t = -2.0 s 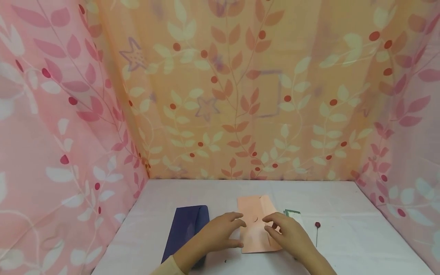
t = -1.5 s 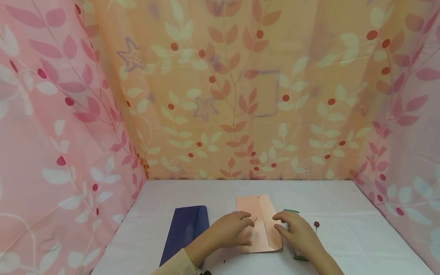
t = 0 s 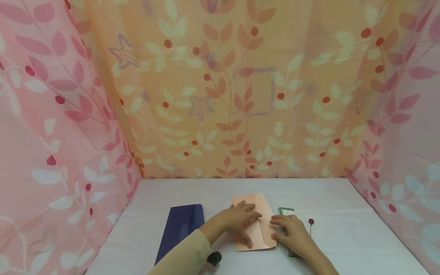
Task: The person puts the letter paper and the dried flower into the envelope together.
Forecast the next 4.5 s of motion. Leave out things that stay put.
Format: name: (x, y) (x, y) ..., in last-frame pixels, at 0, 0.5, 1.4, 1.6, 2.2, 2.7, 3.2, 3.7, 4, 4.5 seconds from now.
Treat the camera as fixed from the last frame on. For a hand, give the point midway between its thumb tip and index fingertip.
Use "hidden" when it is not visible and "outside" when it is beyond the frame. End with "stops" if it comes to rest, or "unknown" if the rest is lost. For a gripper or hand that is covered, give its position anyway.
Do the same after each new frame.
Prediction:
right hand: (270, 231) (270, 233) (270, 232) (270, 232) (270, 232) (280, 222) (291, 223) (296, 227) (296, 228) (294, 230)

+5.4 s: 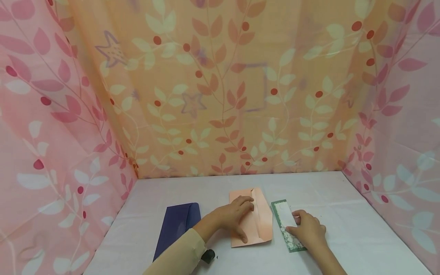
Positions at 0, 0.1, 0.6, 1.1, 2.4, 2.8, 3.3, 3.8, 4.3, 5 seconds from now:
folded green and white letter paper: (287, 225) (287, 225) (288, 228) (285, 226) (270, 201) (267, 207) (263, 211) (261, 214) (260, 215) (257, 214)
right hand: (291, 223) (291, 223) (292, 228) (291, 221) (279, 198) (276, 201) (271, 205) (268, 208) (266, 210) (257, 212)

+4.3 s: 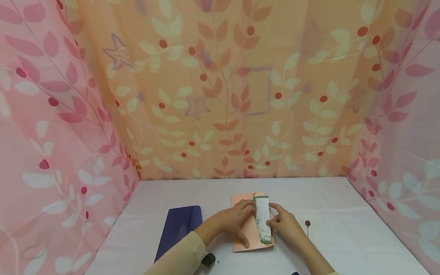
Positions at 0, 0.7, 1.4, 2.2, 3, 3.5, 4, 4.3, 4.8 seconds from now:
right hand: (268, 215) (260, 216) (256, 215) (254, 215) (253, 216) (257, 217) (271, 219) (280, 216) (293, 212)

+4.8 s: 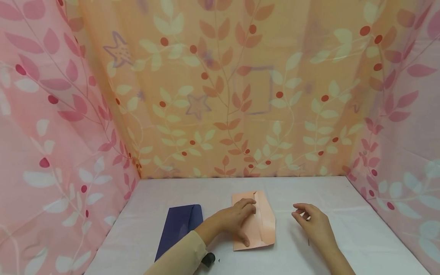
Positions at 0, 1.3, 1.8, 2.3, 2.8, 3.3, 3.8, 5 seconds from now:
dried red flower with stem: (307, 227) (307, 227) (308, 228) (308, 227) (308, 227) (308, 226) (306, 220) (275, 214)
right hand: (293, 211) (308, 219) (308, 222) (308, 224) (308, 225) (308, 221) (305, 215) (274, 210)

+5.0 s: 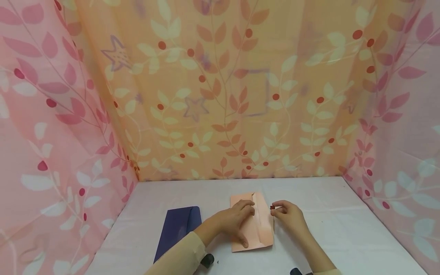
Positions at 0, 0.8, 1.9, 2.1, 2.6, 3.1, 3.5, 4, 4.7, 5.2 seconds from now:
dried red flower with stem: (273, 214) (259, 212) hidden hidden hidden hidden hidden hidden hidden hidden
right hand: (272, 210) (257, 211) (250, 214) (250, 215) (250, 214) (249, 215) (250, 214) (255, 220) (254, 221) (260, 222)

